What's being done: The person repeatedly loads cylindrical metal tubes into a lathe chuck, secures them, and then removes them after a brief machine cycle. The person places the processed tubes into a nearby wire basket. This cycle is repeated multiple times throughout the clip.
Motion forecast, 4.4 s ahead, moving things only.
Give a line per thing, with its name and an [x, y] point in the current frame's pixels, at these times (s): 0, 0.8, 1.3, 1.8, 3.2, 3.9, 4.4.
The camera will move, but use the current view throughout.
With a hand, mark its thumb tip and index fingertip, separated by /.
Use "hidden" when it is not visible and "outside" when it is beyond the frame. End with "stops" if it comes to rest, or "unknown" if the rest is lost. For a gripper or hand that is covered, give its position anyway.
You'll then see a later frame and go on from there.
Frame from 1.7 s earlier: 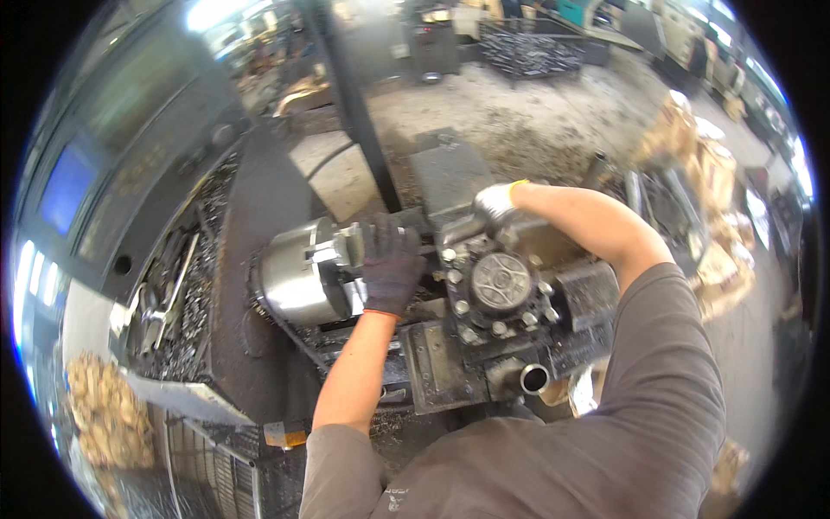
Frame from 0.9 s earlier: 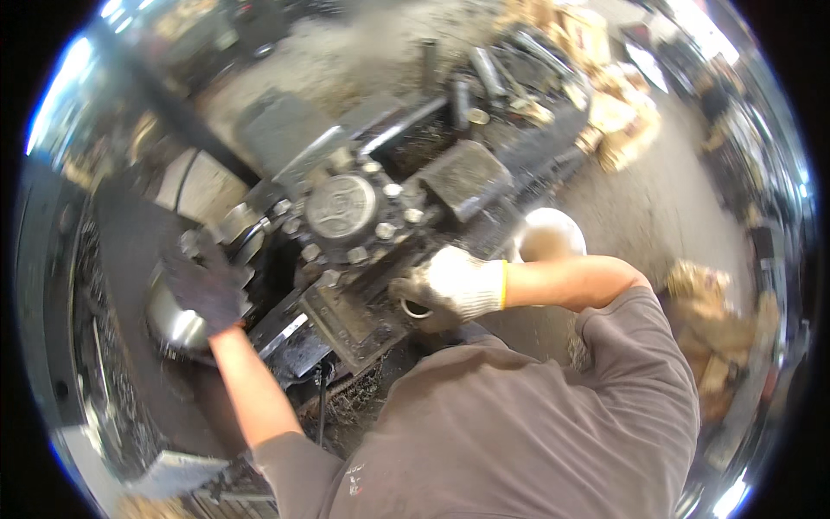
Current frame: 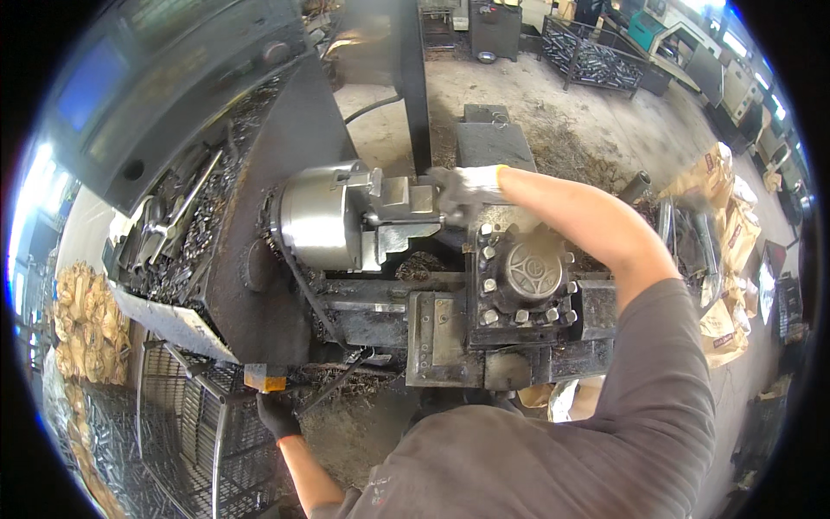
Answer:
left hand: [276, 387]/[270, 386] [245, 120]/[219, 84] [382, 403]/[372, 399] outside outside outside outside
right hand: [446, 211]/[433, 185] [574, 355]/[553, 336] [458, 417]/[437, 409] [393, 414]/[388, 411] outside outside unknown

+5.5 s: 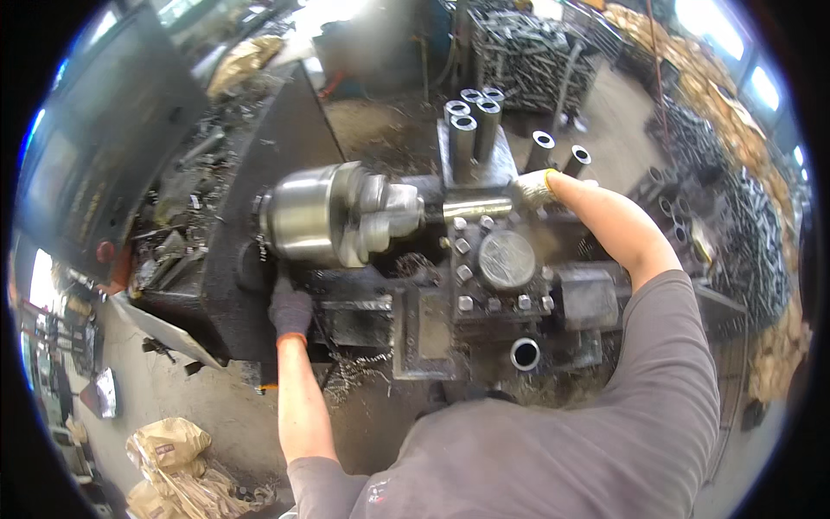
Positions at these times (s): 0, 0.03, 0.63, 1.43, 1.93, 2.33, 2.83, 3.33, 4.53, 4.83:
short steel tube: [477, 208] [484, 211] [496, 211] [496, 211] [496, 211] [496, 211] [496, 211] [496, 211] [633, 187] [532, 369]
short steel tube: [521, 353] [521, 353] [496, 358] [459, 204] [441, 213] [435, 214] [444, 212] [430, 212] stops
left hand: [298, 292]/[283, 261] [296, 292]/[282, 261] [290, 285]/[276, 257] [304, 356]/[294, 348] [249, 401]/[267, 402] [253, 394]/[264, 400] [251, 396]/[264, 401] [251, 397]/[266, 401] [141, 214]/[121, 199] [201, 297]/[177, 281]
right hand: [509, 218]/[506, 216] [515, 221]/[510, 216] [518, 367]/[510, 339] [502, 217]/[503, 202] [460, 231]/[459, 214] [440, 221]/[442, 200] [473, 230]/[468, 224] [445, 236]/[466, 225] [609, 205]/[611, 179] [515, 385]/[524, 359]

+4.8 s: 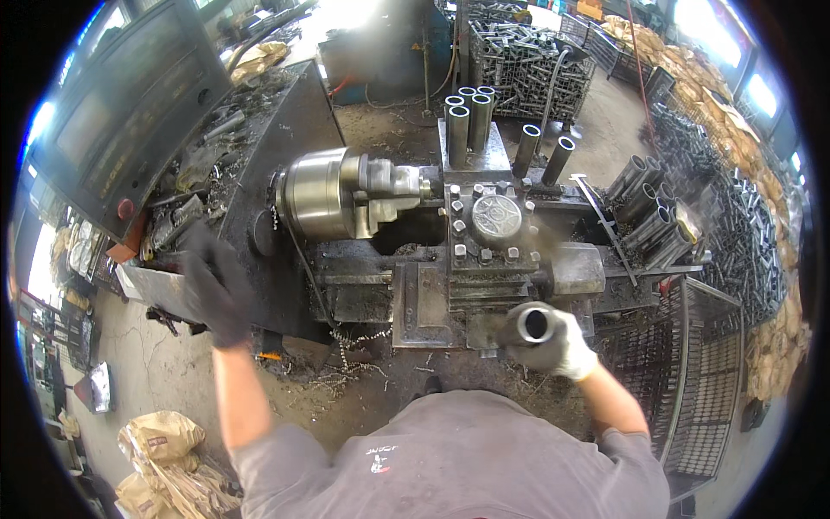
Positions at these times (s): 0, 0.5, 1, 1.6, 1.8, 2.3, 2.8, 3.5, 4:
short steel tube: [525, 326] [502, 320] [381, 488] outside outside outside stops
left hand: [219, 244]/[199, 227] [401, 493]/[397, 493] outside outside outside outside outside outside unknown
right hand: [510, 341]/[516, 314] [491, 334]/[494, 309] [398, 493]/[380, 480] outside outside unknown

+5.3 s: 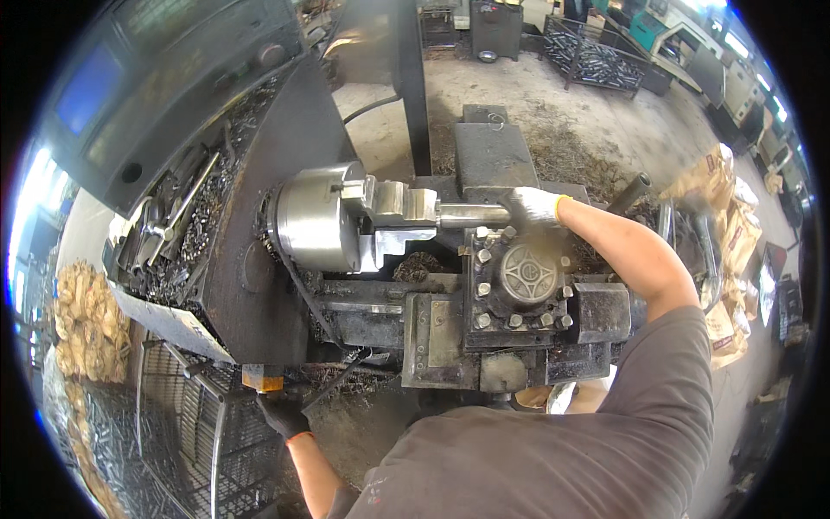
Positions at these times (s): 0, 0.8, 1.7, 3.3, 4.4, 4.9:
short steel tube: [473, 215] [443, 214] [443, 214] hidden hidden hidden
left hand: [259, 391]/[271, 385] [261, 393]/[258, 390] [353, 302]/[338, 282] outside outside outside
right hand: [510, 227]/[507, 215] [500, 217]/[486, 177] [532, 381]/[508, 368] [314, 477]/[314, 476] [320, 510]/[320, 506] [199, 457]/[204, 450]

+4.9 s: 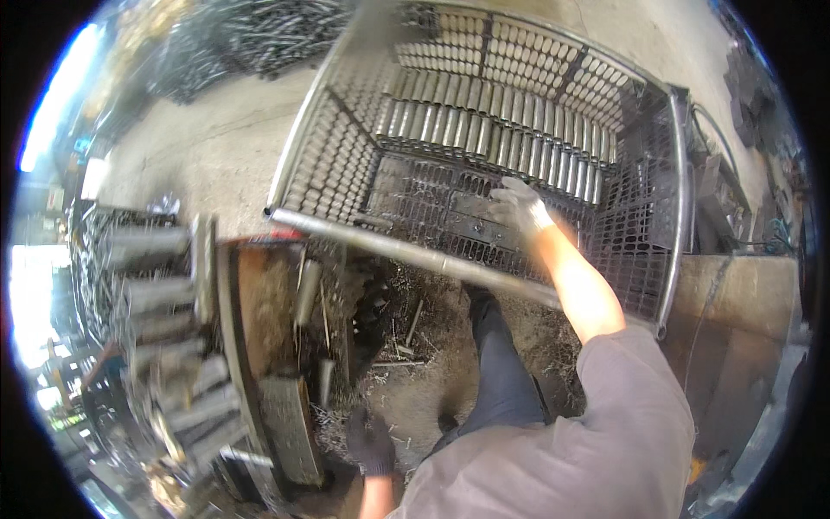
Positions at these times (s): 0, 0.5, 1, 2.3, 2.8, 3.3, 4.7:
short steel tube: hidden [475, 142] [483, 144] outside outside stops
short steel tube: hidden [487, 142] [495, 142] outside outside stops
left hand: [376, 415]/[361, 407] [372, 233]/[371, 228] [374, 233]/[374, 228] outside outside outside outside
right hand: [502, 186]/[501, 180] [486, 148]/[480, 164] [504, 141]/[502, 147] outside outside outside outside

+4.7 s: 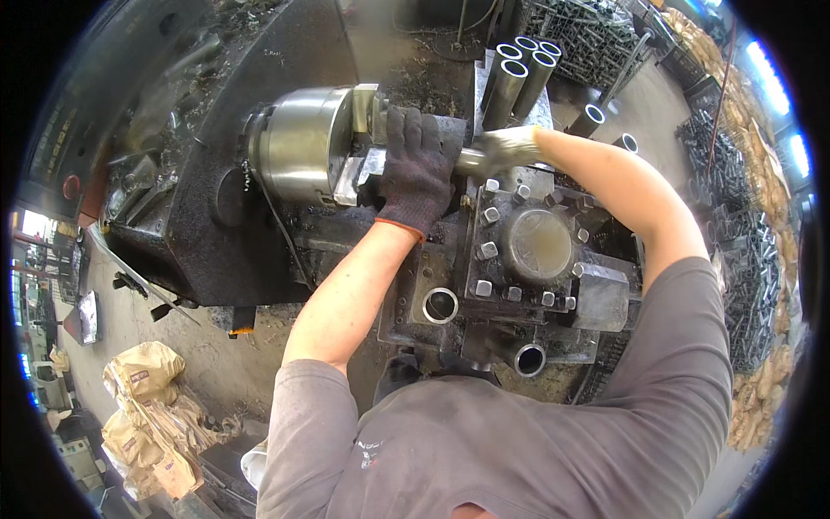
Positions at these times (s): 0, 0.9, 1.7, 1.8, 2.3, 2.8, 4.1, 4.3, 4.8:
short steel tube: [475, 161] hidden hidden [521, 184] [579, 146] [683, 338] outside outside outside
short steel tube: [438, 310] [463, 189] [472, 165] [444, 159] [446, 167] [449, 185] hidden hidden hidden
left hand: [445, 171]/[446, 140] [453, 228]/[446, 197] [226, 335]/[239, 346] [227, 333]/[236, 343] [168, 305]/[149, 305] [167, 188]/[144, 149] [495, 513]/[496, 503] outside/[521, 515] outside
right hand: [489, 176]/[485, 181] [494, 166]/[483, 149] [489, 184]/[498, 163] [451, 175]/[438, 125] [585, 171]/[591, 147] [641, 326]/[671, 289] outside outside outside

